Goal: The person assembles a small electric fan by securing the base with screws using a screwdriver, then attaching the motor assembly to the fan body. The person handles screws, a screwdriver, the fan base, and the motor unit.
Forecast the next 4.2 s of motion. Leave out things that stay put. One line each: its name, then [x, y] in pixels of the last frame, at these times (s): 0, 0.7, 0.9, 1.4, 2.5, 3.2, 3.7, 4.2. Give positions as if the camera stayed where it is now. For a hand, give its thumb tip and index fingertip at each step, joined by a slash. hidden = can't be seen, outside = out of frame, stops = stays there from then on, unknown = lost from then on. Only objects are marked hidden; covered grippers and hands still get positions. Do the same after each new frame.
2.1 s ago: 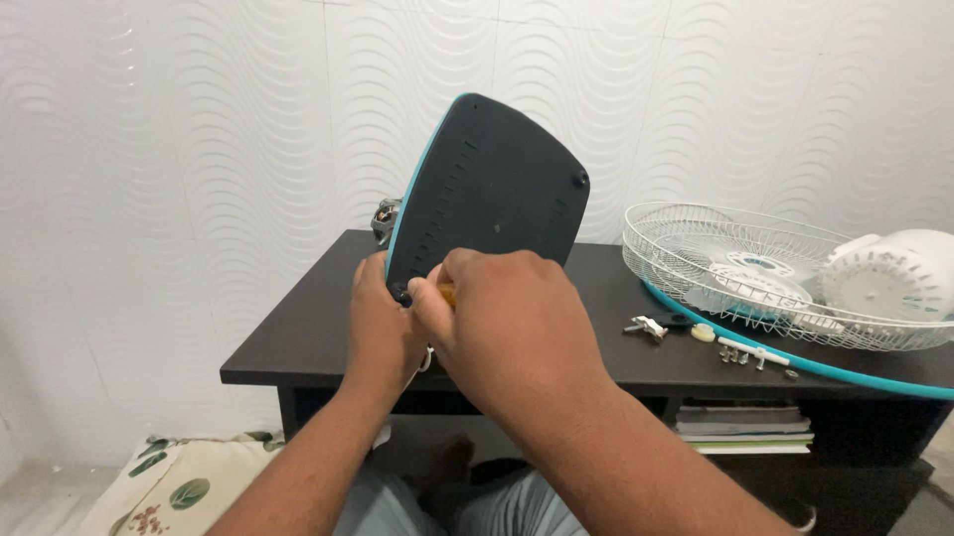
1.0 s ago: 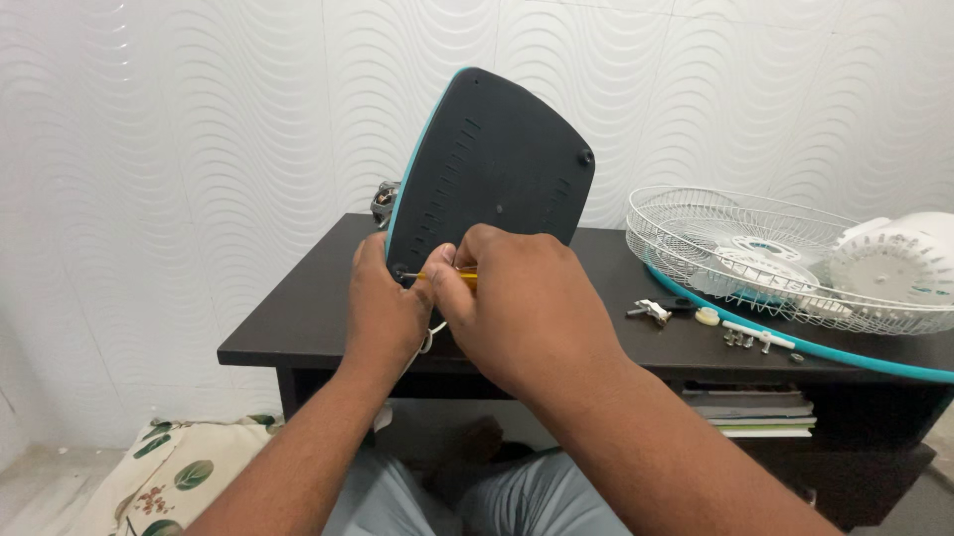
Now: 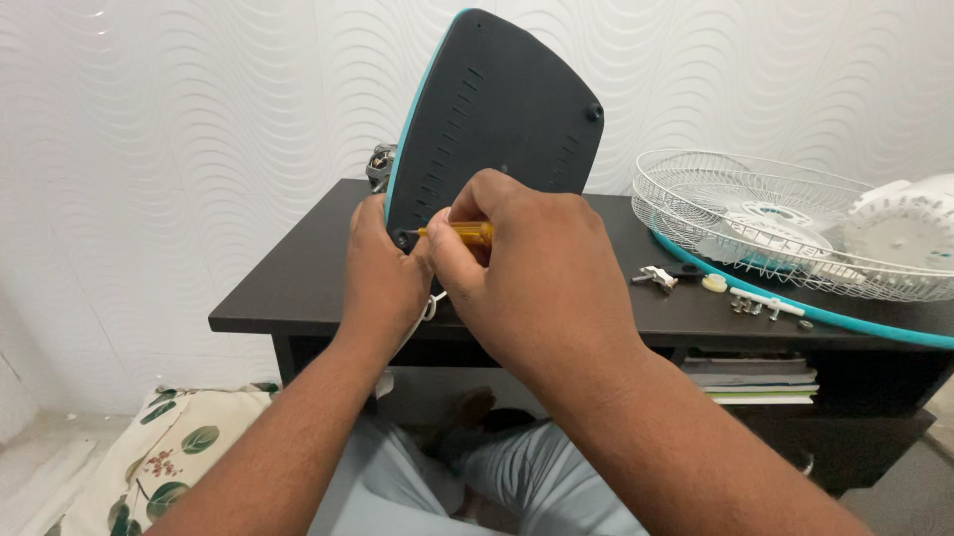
left hand: [445, 224]/[413, 214] [445, 227]/[411, 209] [441, 231]/[409, 205] [440, 233]/[408, 208] [432, 240]/[410, 213] [437, 239]/[408, 212] [444, 226]/[413, 212] [451, 213]/[416, 223]
right hand: [435, 224]/[460, 234] [423, 239]/[450, 239] [424, 242]/[448, 238] [426, 246]/[446, 238] [416, 245]/[448, 238] [437, 235]/[456, 229] [448, 254]/[472, 239] [429, 241]/[466, 252]

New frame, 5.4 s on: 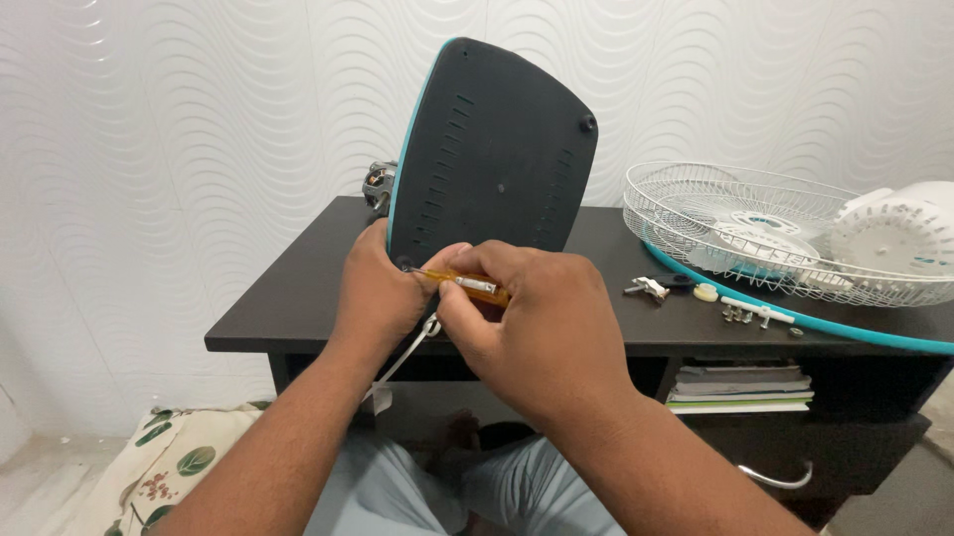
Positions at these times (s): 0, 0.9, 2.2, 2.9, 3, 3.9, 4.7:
yellow-handled screwdriver: [467, 284] [464, 288] [441, 297] [443, 295] [440, 292] [431, 291] [426, 298]
left hand: [463, 249]/[433, 246] [452, 265]/[423, 247] [443, 275]/[418, 256] [452, 281]/[410, 252] [448, 275]/[416, 261] [437, 290]/[412, 266] [483, 267]/[428, 266]
right hand: [454, 288]/[448, 272] [437, 288]/[446, 281] [425, 300]/[443, 298] [440, 300]/[454, 288] [437, 304]/[454, 294] [433, 293]/[445, 303] [426, 318]/[453, 314]

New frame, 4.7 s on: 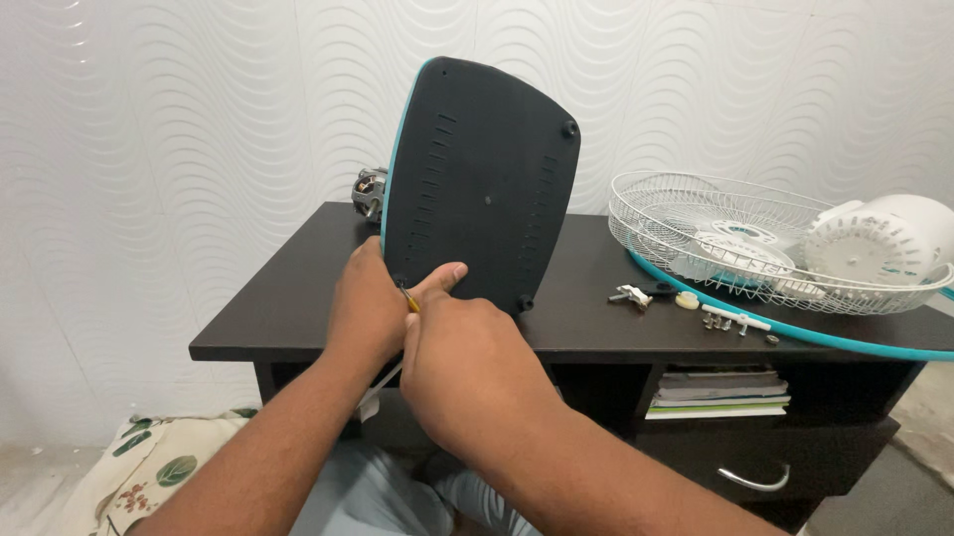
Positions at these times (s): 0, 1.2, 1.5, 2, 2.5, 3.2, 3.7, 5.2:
teal fan base with black underside: [480, 186] [481, 184] [478, 182] [465, 183] [448, 186] [445, 182] [436, 184] [486, 181]
yellow-handled screwdriver: [413, 302] [416, 296] [416, 294] [596, 273] [573, 281] [587, 289] [598, 289] [590, 295]
left hand: [470, 270]/[415, 269] [430, 284]/[401, 265] [458, 271]/[413, 268] [434, 253]/[391, 234] [392, 232]/[373, 230] [365, 218]/[373, 237] [363, 230]/[371, 236] [389, 247]/[373, 216]
right hand: [413, 322]/[440, 318] [427, 303]/[417, 320] [430, 302]/[418, 315] [575, 271]/[573, 252] [553, 276]/[552, 286] [545, 290]/[560, 283] [565, 276]/[548, 290] [542, 296]/[550, 272]

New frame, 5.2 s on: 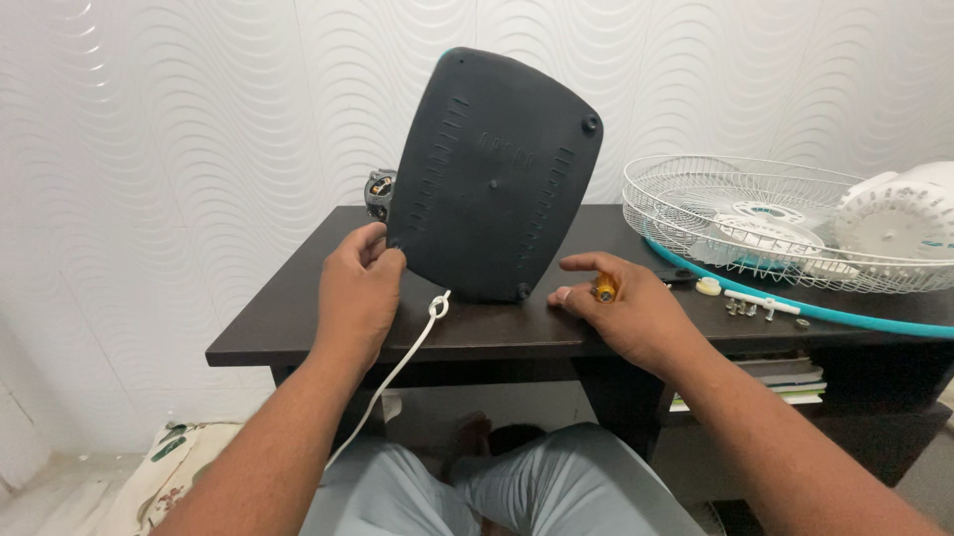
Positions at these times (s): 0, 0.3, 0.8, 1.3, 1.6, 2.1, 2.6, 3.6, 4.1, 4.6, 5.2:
teal fan base with black underside: [493, 177] [517, 174] [514, 174] [508, 174] [506, 173] [501, 174] [492, 183] [457, 200] [409, 213] [337, 235] [338, 243]
left hand: [399, 249]/[382, 220] [415, 234]/[414, 241] [444, 290]/[414, 243] [432, 293]/[428, 244] [436, 295]/[431, 245] [438, 287]/[427, 244] [401, 270]/[357, 202] [368, 221]/[352, 210] [301, 209]/[317, 195] [244, 196]/[271, 192] [343, 75]/[285, 65]
right hand: [556, 291]/[564, 267] [553, 293]/[572, 262] [557, 294]/[572, 257] [550, 298]/[569, 258] [551, 298]/[570, 252] [545, 296]/[569, 253] [550, 298]/[576, 247] [551, 297]/[566, 286] [547, 297]/[562, 282] stops

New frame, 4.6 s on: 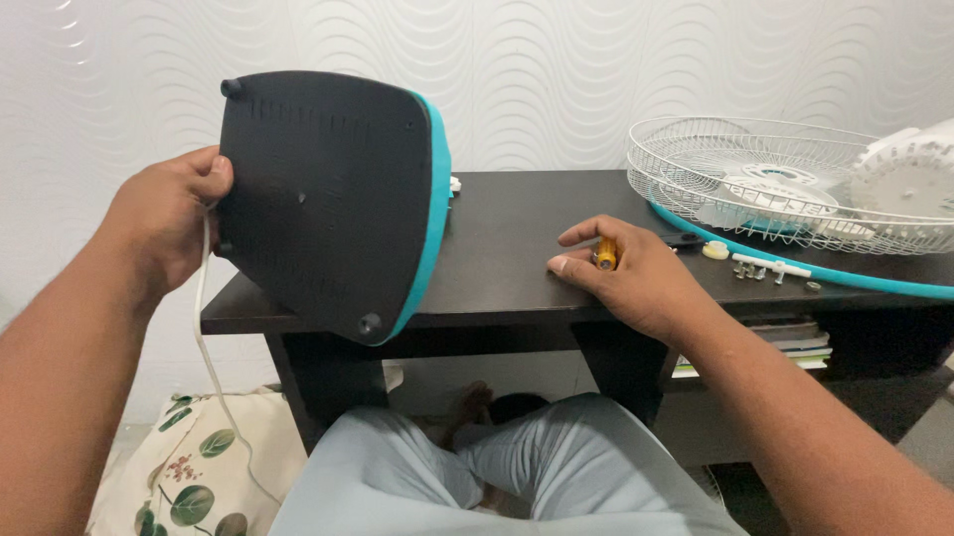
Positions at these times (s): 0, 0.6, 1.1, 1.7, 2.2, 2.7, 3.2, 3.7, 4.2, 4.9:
teal fan base with black underside: [331, 203] [332, 210] [320, 182] [294, 205] [257, 215] [233, 197] [288, 164] [333, 164] [269, 181] [206, 297]
yellow-handled screwdriver: [607, 253] [602, 254] [603, 252] [577, 238] [562, 239] [528, 232] [527, 150] [507, 139] [513, 171] [608, 193]
grey fan motor with white bracket: [453, 186] [453, 186] [453, 186] [453, 186] [453, 186] [453, 186] [453, 186] [453, 130] [513, 171] [531, 218]
left hand: [230, 160]/[260, 156] [329, 23]/[266, 14] [494, 151]/[481, 133] [346, 172]/[368, 108] [287, 165]/[300, 112] [281, 173]/[171, 106] [351, 171]/[238, 87] [390, 186]/[289, 104] [328, 218]/[224, 123] [208, 253]/[155, 215]
right hand: [549, 266]/[567, 248] [551, 271]/[566, 249] [549, 271]/[564, 247] [534, 249]/[572, 227] [521, 261]/[559, 239] [513, 249]/[523, 228] [478, 192]/[504, 173] [469, 179]/[501, 183] [480, 203]/[498, 212] [561, 232]/[580, 189]

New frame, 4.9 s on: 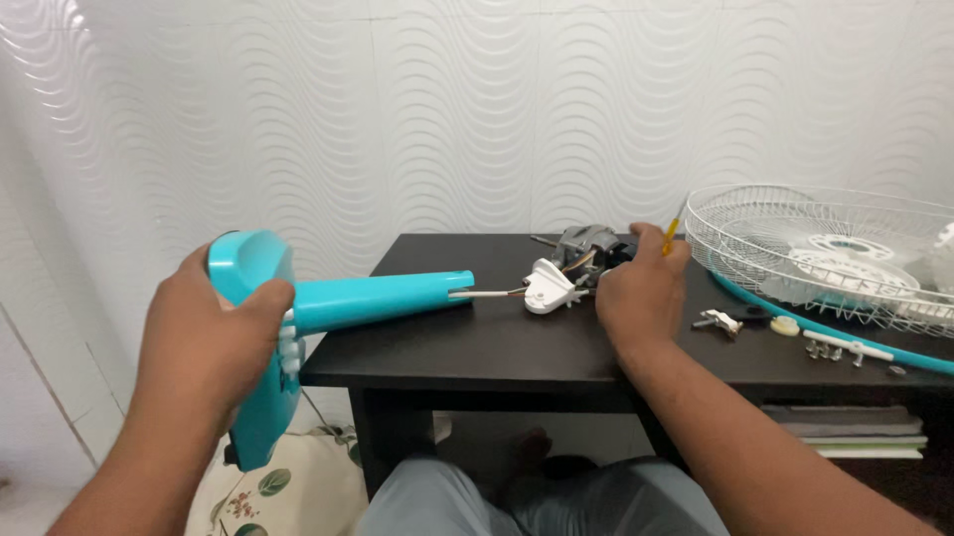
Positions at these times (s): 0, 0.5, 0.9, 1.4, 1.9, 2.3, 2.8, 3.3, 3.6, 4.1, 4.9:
teal fan base with black underside: [276, 331] [266, 327] [272, 312] [274, 316] [257, 285] [243, 295] [232, 300] [225, 302] [214, 288] [190, 296] [184, 320]
yellow-handled screwdriver: [671, 234] [665, 255] [661, 271] [656, 291] [656, 291] [656, 291] [656, 291] [656, 291] hidden hidden hidden
grey fan motor with white bracket: [587, 258] [585, 245] [585, 245] [589, 242] [586, 239] [583, 238] [579, 248] [581, 257] [577, 260] [573, 270] [582, 282]
left hand: [281, 291]/[237, 253] [271, 303]/[176, 223] [274, 316]/[217, 232] [322, 267]/[264, 253] [452, 294]/[433, 242] [456, 308]/[441, 254] [466, 321]/[442, 269] [472, 319]/[441, 275] [467, 315]/[434, 275] [456, 325]/[422, 289] [445, 338]/[427, 279]
right hand: [618, 271]/[639, 227] [622, 285]/[679, 262] [593, 254]/[626, 200] [523, 288]/[531, 264] [521, 287]/[531, 260] [512, 296]/[531, 254] [508, 276]/[530, 244] [549, 233]/[604, 246] [544, 235]/[605, 235] [548, 248]/[626, 242] [564, 251]/[659, 259]

